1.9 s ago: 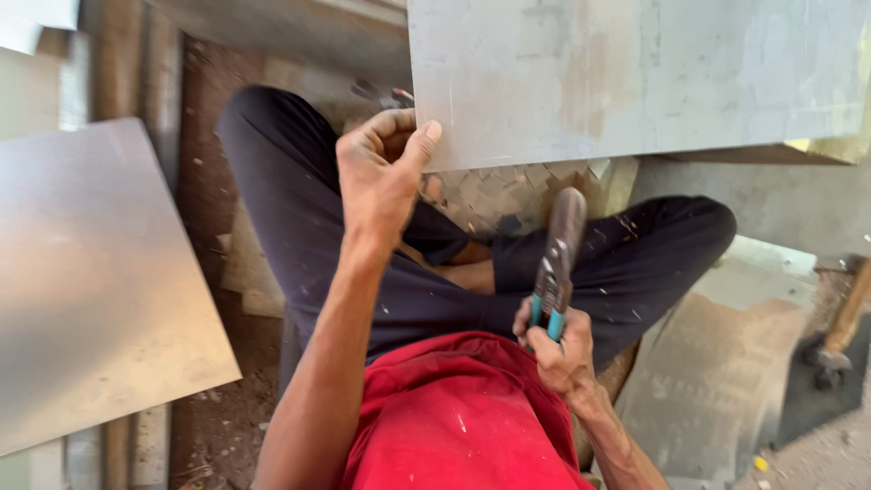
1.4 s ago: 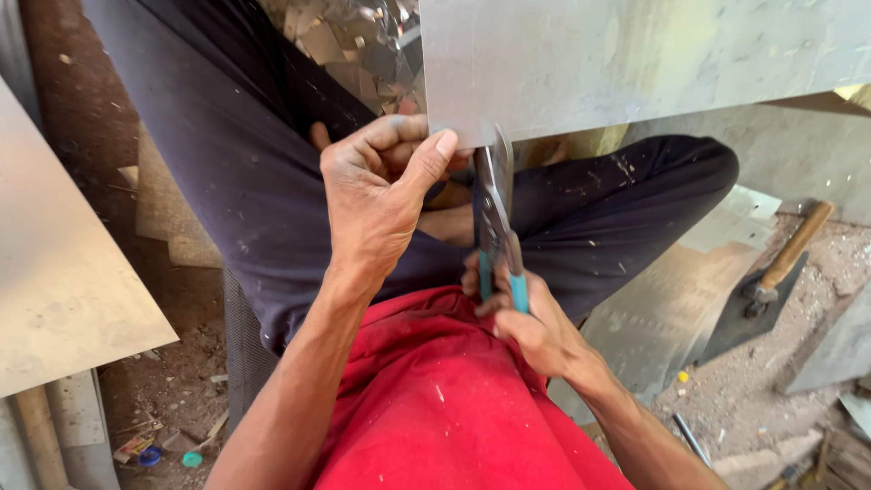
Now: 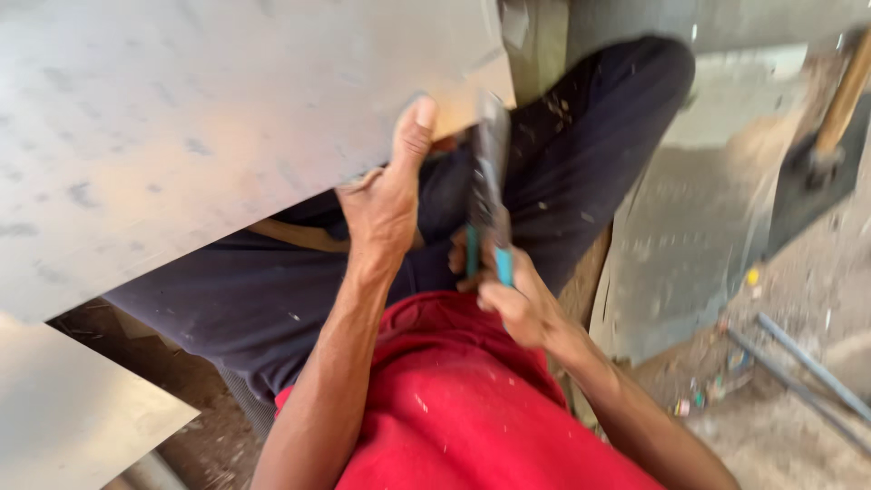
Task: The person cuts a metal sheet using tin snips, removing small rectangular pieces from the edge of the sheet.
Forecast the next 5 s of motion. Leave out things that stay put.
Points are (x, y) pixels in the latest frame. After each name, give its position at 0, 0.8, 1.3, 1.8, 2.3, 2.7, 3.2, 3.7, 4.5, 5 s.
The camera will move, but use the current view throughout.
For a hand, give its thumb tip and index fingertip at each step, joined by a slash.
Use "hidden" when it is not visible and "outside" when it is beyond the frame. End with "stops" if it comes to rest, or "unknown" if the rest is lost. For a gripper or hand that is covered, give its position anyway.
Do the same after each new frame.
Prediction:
tin snips with teal handles: (489, 197) (470, 178) (485, 201) (400, 226) (383, 203) (396, 214) (520, 194) (517, 181) (507, 201) (466, 219)
mottled grey metal sheet: (231, 122) (164, 114) (31, 160) (326, 50) (299, 60) (318, 67) (298, 51) (315, 70) (186, 104) (388, 46)
left hand: (427, 109)/(418, 98) (365, 108)/(332, 95) outside (251, 180)/(254, 165) (249, 182)/(251, 168) (164, 77)/(200, 117) (500, 100)/(487, 99) (500, 105)/(495, 97) (342, 171)/(347, 146) (292, 161)/(307, 155)
right hand: (487, 298)/(456, 246) (508, 236)/(513, 222) (500, 273)/(490, 273) (442, 326)/(400, 281) (422, 284)/(404, 263) (446, 287)/(433, 275) (511, 292)/(482, 243) (502, 271)/(485, 246) (521, 265)/(516, 260) (485, 298)/(467, 284)

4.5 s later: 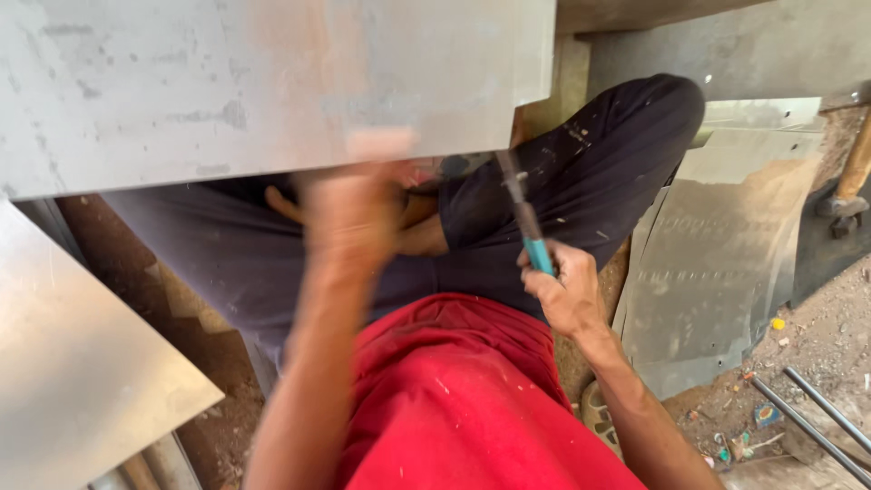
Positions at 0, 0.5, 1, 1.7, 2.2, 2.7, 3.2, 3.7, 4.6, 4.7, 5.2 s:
tin snips with teal handles: (525, 215) (486, 225) (418, 217) (448, 228) (542, 212) (538, 194) (552, 218) (529, 223) (450, 198) (448, 199) (538, 224)
mottled grey metal sheet: (272, 82) (399, 61) (311, 72) (314, 70) (394, 43) (405, 50) (302, 57) (332, 62) (412, 54) (411, 56) (351, 29)
left hand: (382, 163)/(390, 142) (345, 141)/(357, 140) (322, 176)/(326, 164) (281, 99)/(316, 162) (521, 119)/(517, 117) (520, 124)/(512, 112) (535, 110)/(493, 93) (192, 150)/(207, 147) (373, 143)/(371, 141) (361, 132)/(362, 145) (418, 101)/(432, 151)
right hand: (532, 276)/(528, 272) (495, 299)/(479, 287) (444, 301)/(414, 261) (488, 298)/(462, 270) (527, 293)/(503, 245) (526, 268)/(513, 254) (547, 285)/(542, 275) (521, 293)/(511, 287) (469, 272)/(458, 262) (468, 268)/(461, 263) (538, 300)/(515, 263)

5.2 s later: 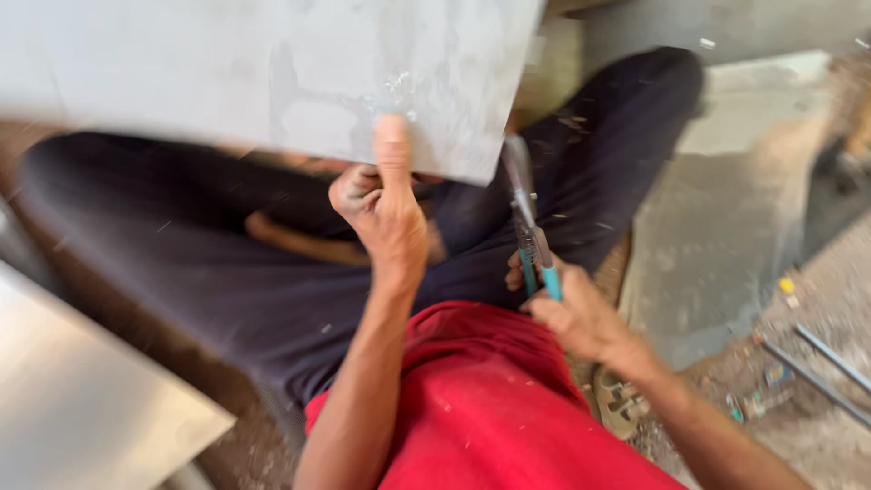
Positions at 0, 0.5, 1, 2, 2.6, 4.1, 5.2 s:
tin snips with teal handles: (528, 225) (550, 188) (538, 193) (483, 212) (537, 221) (450, 221) (534, 184)
mottled grey metal sheet: (286, 71) (438, 49) (401, 54) outside outside hidden hidden
shiny grey metal sheet: hidden hidden hidden outside outside (442, 65) (360, 78)
left hand: (382, 121)/(405, 170) (541, 112)/(531, 102) (519, 113)/(502, 106) (111, 236)/(102, 214) (317, 125)/(285, 111) (281, 93)/(318, 148) (519, 114)/(513, 105)
right hand: (536, 305)/(509, 267) (536, 277)/(514, 224) (556, 256)/(537, 250) (511, 279)/(496, 273) (527, 282)/(517, 276) (485, 285)/(481, 280) (523, 258)/(518, 250)

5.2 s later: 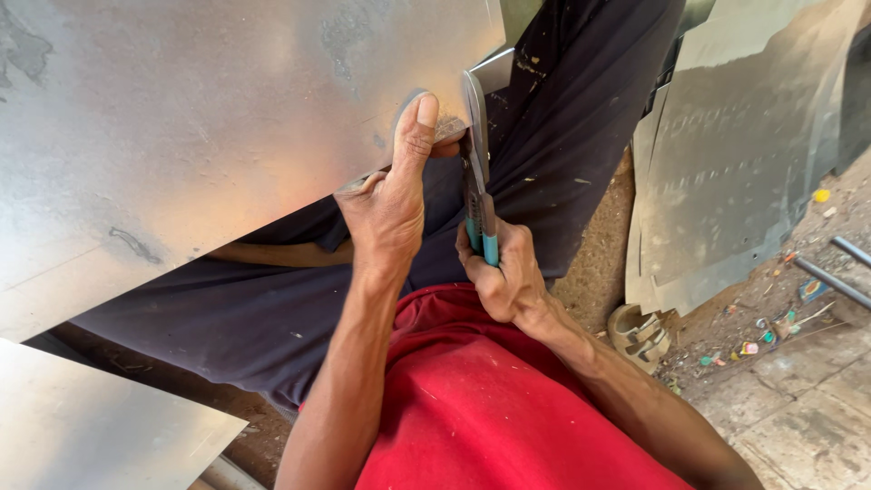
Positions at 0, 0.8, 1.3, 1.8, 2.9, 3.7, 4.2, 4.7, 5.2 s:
tin snips with teal handles: (478, 174) (522, 198) (394, 228) (386, 219) (483, 178) (505, 207) (560, 188) (542, 201) (544, 202)
shiny grey metal sheet: (218, 122) (104, 172) (342, 88) (340, 93) (214, 114) (160, 118) (167, 126) (162, 135) (136, 146)
left hand: (425, 113)/(423, 99) outside (256, 207)/(262, 191) (259, 206)/(262, 194) (432, 106)/(426, 96) (477, 90)/(442, 80) (499, 126)/(487, 127) (467, 184)/(428, 132) outside
right hand: (476, 261)/(473, 250) (509, 278)/(499, 273) (437, 326)/(400, 282) (426, 305)/(418, 295) (480, 278)/(453, 226) (514, 277)/(507, 267) (543, 274)/(527, 262) (539, 274)/(523, 259) (531, 271)/(520, 266)

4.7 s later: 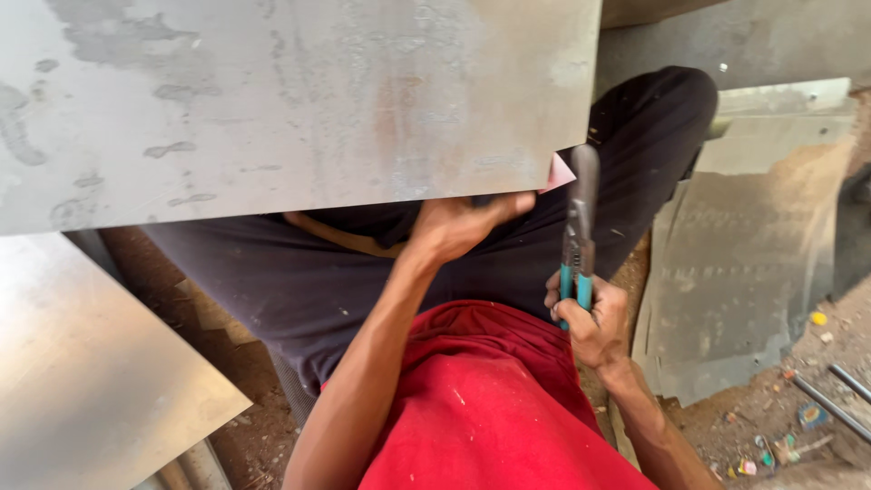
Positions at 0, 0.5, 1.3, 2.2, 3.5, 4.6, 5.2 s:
tin snips with teal handles: (578, 238) (579, 239) (433, 204) (470, 226) (525, 187) (395, 205) (397, 209)
shiny grey metal sheet: (293, 102) (290, 97) (252, 48) (289, 84) (333, 75) (223, 139) (270, 118)
left hand: (521, 205)/(498, 156) (40, 211)/(53, 182) (346, 154)/(344, 140) (287, 138)/(330, 186) (444, 100)/(420, 94) (286, 171)/(286, 157) (253, 106)/(267, 146)
right hand: (564, 302)/(550, 287) (556, 299)/(546, 294) (454, 288)/(426, 243) (514, 282)/(496, 275) (559, 251)/(562, 242) (430, 298)/(397, 262) (425, 277)/(424, 276)

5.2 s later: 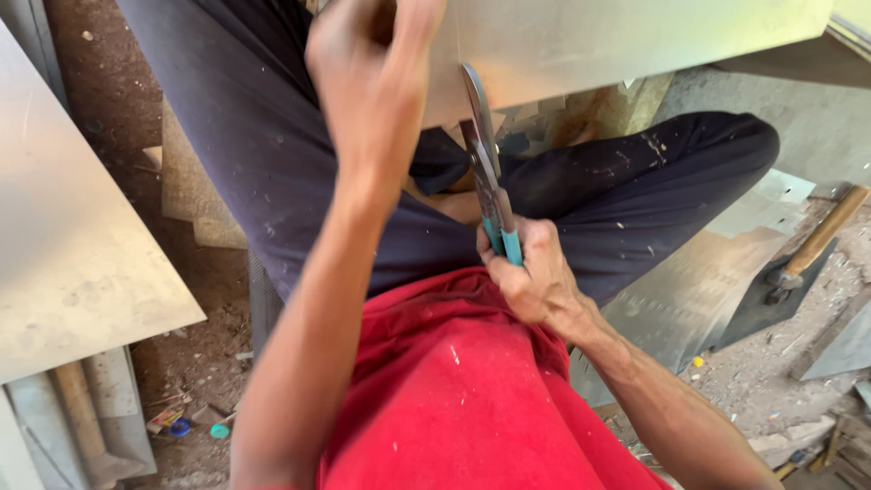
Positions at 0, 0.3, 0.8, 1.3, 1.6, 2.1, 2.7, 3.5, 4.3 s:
tin snips with teal handles: (487, 174) (599, 228) (639, 201) (622, 204) (635, 225) (628, 202) (620, 188) (552, 172) (561, 172)
shiny grey metal sheet: (599, 44) outside (828, 41) (791, 27) (774, 20) outside hidden hidden hidden
smooth grey metal sheet: hidden hidden hidden hidden hidden outside outside outside (732, 4)
left hand: outside/(410, 49) (549, 72)/(530, 143) (687, 124)/(674, 109) (666, 124)/(645, 110) (680, 132)/(654, 108) (475, 63)/(464, 41) outside (528, 85)/(527, 72) outside
right hand: (495, 256)/(489, 253) (590, 306)/(559, 263) (603, 281)/(589, 224) (630, 261)/(599, 249) (614, 293)/(601, 284) (604, 278)/(585, 263) (594, 279)/(580, 266) (556, 275)/(519, 228) (574, 266)/(559, 253)

